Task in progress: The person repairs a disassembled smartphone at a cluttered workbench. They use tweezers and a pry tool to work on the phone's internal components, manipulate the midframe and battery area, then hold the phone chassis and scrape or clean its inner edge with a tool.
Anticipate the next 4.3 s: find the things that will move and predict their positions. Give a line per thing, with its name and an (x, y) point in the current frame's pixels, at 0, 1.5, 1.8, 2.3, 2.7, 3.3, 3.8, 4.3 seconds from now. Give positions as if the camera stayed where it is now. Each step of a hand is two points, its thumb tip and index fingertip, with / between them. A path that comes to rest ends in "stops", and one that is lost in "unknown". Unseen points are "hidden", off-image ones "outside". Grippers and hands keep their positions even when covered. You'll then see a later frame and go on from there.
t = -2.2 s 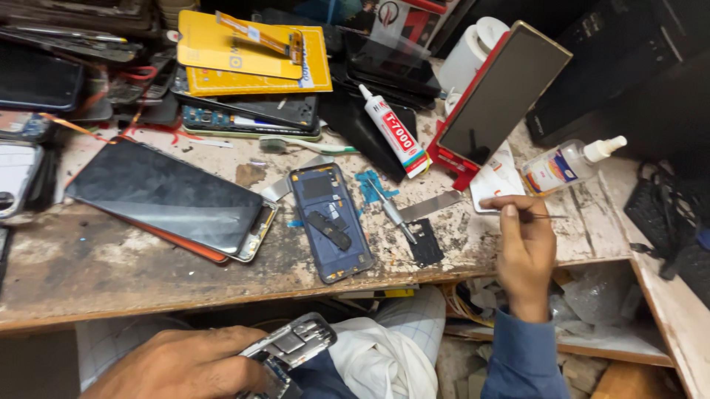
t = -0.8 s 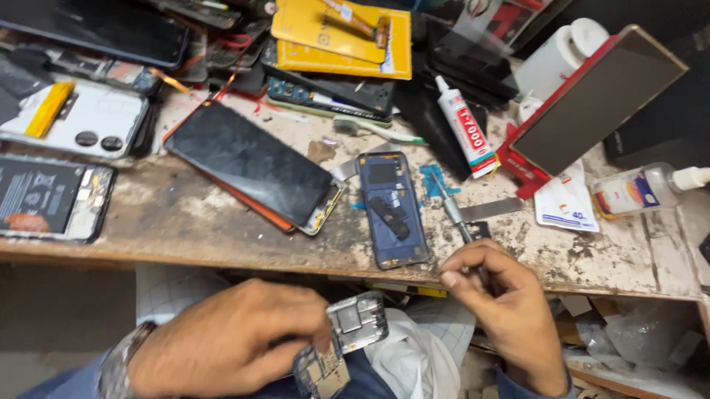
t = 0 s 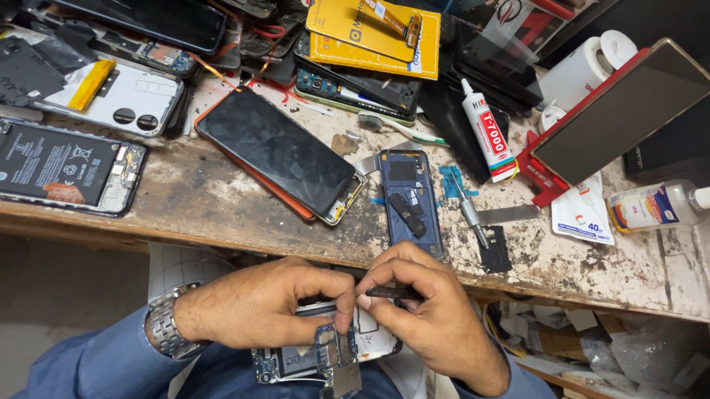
black tweezers: (390, 294) (400, 265) (376, 261) (371, 255) (398, 260) (399, 251) (384, 255) (387, 267)
opened smartphone chassis with battery: (322, 346) (333, 300) (309, 298) (300, 295) (332, 297) (339, 293) stops
smartphone motherboard: (338, 361) (354, 308) (329, 307) (320, 303) (353, 305) (360, 301) stops
left hand: (338, 339)/(338, 330) (353, 290)/(355, 279) (325, 286)/(327, 275) (314, 283)/(319, 273) (348, 286)/(350, 278) (356, 282)/(356, 274) stops
right hand: (376, 309)/(373, 296) (374, 275)/(378, 254) (350, 266)/(350, 250) (346, 262)/(342, 250) (377, 264)/(374, 252) (387, 261)/(384, 244) (387, 259)/(382, 240) (381, 254)/(382, 241)

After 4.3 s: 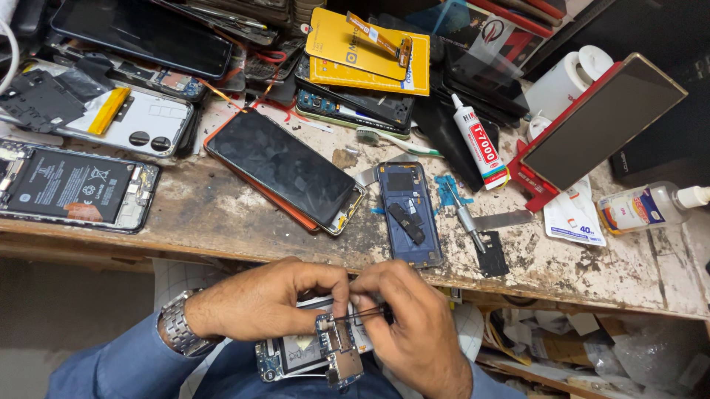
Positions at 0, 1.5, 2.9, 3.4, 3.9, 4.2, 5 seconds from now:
black tweezers: (366, 314) (376, 355) (366, 306) (341, 304) (331, 304) (322, 310) (289, 324)
opened smartphone chassis with battery: (315, 342) (318, 361) (308, 365) (292, 358) (284, 360) (281, 362) (253, 368)
smartphone motherboard: (339, 350) (344, 369) (325, 384) (302, 381) (295, 381) (292, 383) (278, 381)
left hand: (332, 330)/(336, 316) (337, 348)/(341, 335) (318, 356)/(325, 349) (295, 352)/(300, 346) (292, 353)/(292, 346) (283, 356)/(285, 350) (269, 355)/(280, 342)
right hand: (360, 300)/(361, 286) (372, 340)/(364, 314) (347, 326)/(346, 306) (322, 321)/(324, 302) (318, 324)/(314, 302) (310, 325)/(310, 301) (297, 333)/(286, 312)

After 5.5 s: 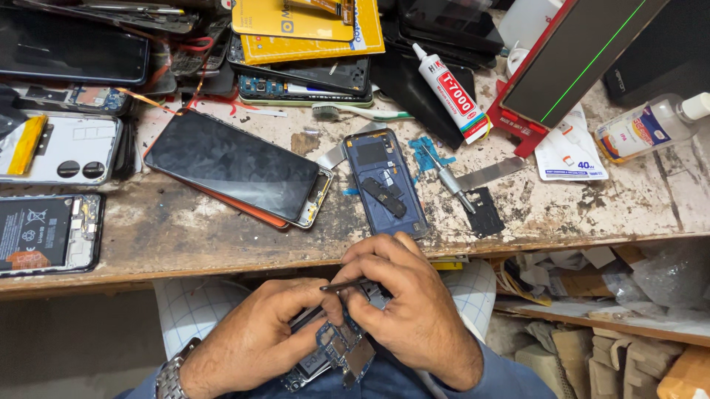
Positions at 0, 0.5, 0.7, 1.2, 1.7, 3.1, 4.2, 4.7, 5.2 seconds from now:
black tweezers: (344, 286) (343, 286) (337, 287) (311, 289) (307, 292) (314, 268) (349, 261) (408, 247) hidden
opened smartphone chassis with battery: (325, 340) (318, 346) (314, 348) (294, 353) (287, 351) (295, 341) (324, 329) (338, 321) (351, 313)
smartphone motherboard: (347, 349) (337, 364) (333, 367) (314, 370) (310, 364) (305, 359) (344, 342) (355, 336) (369, 329)
left hand: (334, 329)/(335, 321) (326, 345)/(324, 336) (321, 345)/(320, 339) (305, 345)/(307, 339) (301, 340)/(305, 332) (301, 334)/(300, 329) (333, 320)/(333, 310) (339, 315)/(342, 301) (356, 309)/(355, 297)
right hand: (352, 296)/(344, 279) (344, 303)/(337, 278) (341, 306)/(333, 280) (325, 310)/(319, 284) (320, 306)/(314, 291) (323, 303)/(320, 267) (352, 280)/(342, 262) (378, 264)/(377, 254) (423, 301)/(426, 292)

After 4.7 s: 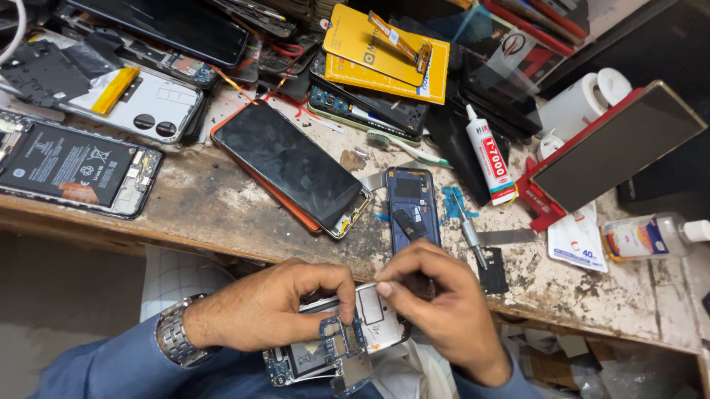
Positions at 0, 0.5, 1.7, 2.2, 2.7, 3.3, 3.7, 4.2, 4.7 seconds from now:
black tweezers: (415, 283) hidden (424, 314) (414, 329) (407, 331) (418, 296) (405, 288) stops
opened smartphone chassis with battery: (332, 336) (348, 331) (351, 351) (354, 348) (353, 347) (360, 345) stops
smartphone motherboard: (346, 355) (363, 351) (369, 369) (374, 366) stops
left hand: (336, 330)/(342, 316) (355, 328)/(356, 316) (357, 344)/(365, 335) (366, 343)/(369, 331) (361, 340)/(371, 330) (365, 339)/(377, 327) (373, 340)/(381, 331) (372, 338)/(380, 330) (370, 340)/(374, 331)
right hand: (382, 291)/(384, 281) (416, 339)/(426, 330) (395, 313)/(395, 307) (394, 311)/(401, 300) (401, 317)/(404, 301) (408, 312)/(395, 277) (398, 311)/(395, 279) (400, 314)/(399, 277) (405, 320)/(396, 277)

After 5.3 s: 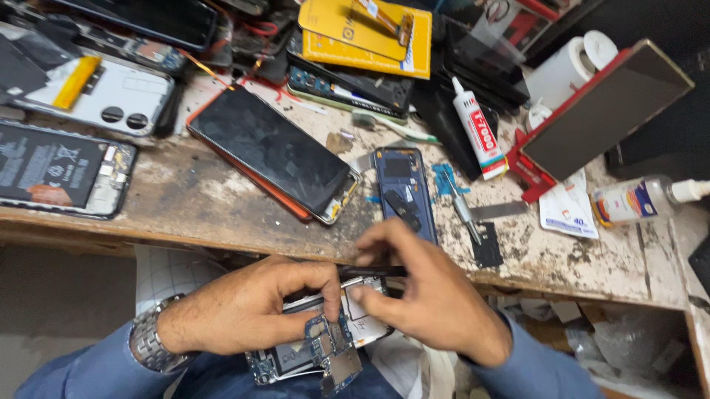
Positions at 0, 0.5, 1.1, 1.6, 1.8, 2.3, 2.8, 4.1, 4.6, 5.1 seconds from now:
black tweezers: (372, 270) (391, 353) (408, 334) (420, 278) (415, 268) (408, 256) (409, 259) (406, 254) (402, 251) (399, 249)
opened smartphone chassis with battery: (317, 334) (336, 284) (335, 272) (323, 260) (315, 258) (317, 258) (316, 261) (328, 258) stops
smartphone motherboard: (334, 352) (345, 293) (364, 274) (369, 244) (361, 235) (348, 223) (345, 216) (353, 213) (361, 215) (360, 218)
left hand: (326, 325)/(328, 317) (332, 281)/(333, 271) (334, 273)/(342, 211) (320, 257)/(317, 193) (313, 255)/(309, 188) (309, 255)/(309, 180) (312, 257)/(318, 193) (325, 253)/(328, 202) (330, 258)/(335, 203) (325, 239)/(328, 219)
right hand: (367, 296)/(371, 250) (345, 344)/(363, 307) (381, 290)/(393, 276) (379, 258)/(388, 247) (376, 249)/(383, 236) (363, 240)/(372, 217) (364, 235)/(376, 213) (365, 231)/(385, 194) (364, 231)/(370, 205) (350, 232)/(358, 212)

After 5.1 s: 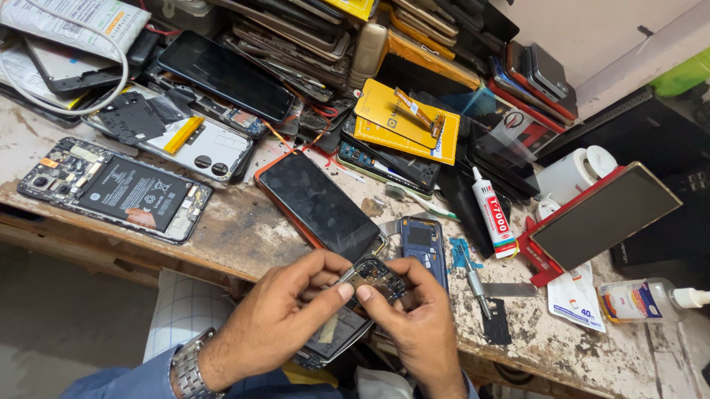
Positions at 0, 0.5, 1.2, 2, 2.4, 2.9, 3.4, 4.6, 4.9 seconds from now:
black tweezers: (408, 313) (405, 310) (422, 329) (430, 322) (425, 332) (417, 346) (400, 371) (404, 369) (403, 358)
opened smartphone chassis with battery: (347, 311) (348, 312) (344, 297) (346, 299) (343, 301) (342, 338) (336, 372) (346, 380) (346, 380)
smartphone motherboard: (377, 279) (375, 284) (365, 271) (369, 277) (367, 281) (364, 305) (355, 334) (371, 343) (370, 341)
left hand: (347, 293)/(350, 275) (344, 287)/(342, 282) (333, 268)/(339, 263) (337, 275)/(345, 267) (339, 280)/(346, 276) (342, 305)/(346, 305) (339, 332)/(343, 335) (345, 340)/(352, 333) (345, 338)/(354, 330)
right hand: (366, 291)/(374, 274) (367, 295)/(378, 269) (388, 291)/(400, 270) (390, 295)/(402, 274) (388, 294)/(398, 280) (382, 316)/(387, 298) (375, 340)/(381, 321) (371, 348)/(376, 323) (366, 344)/(370, 327)

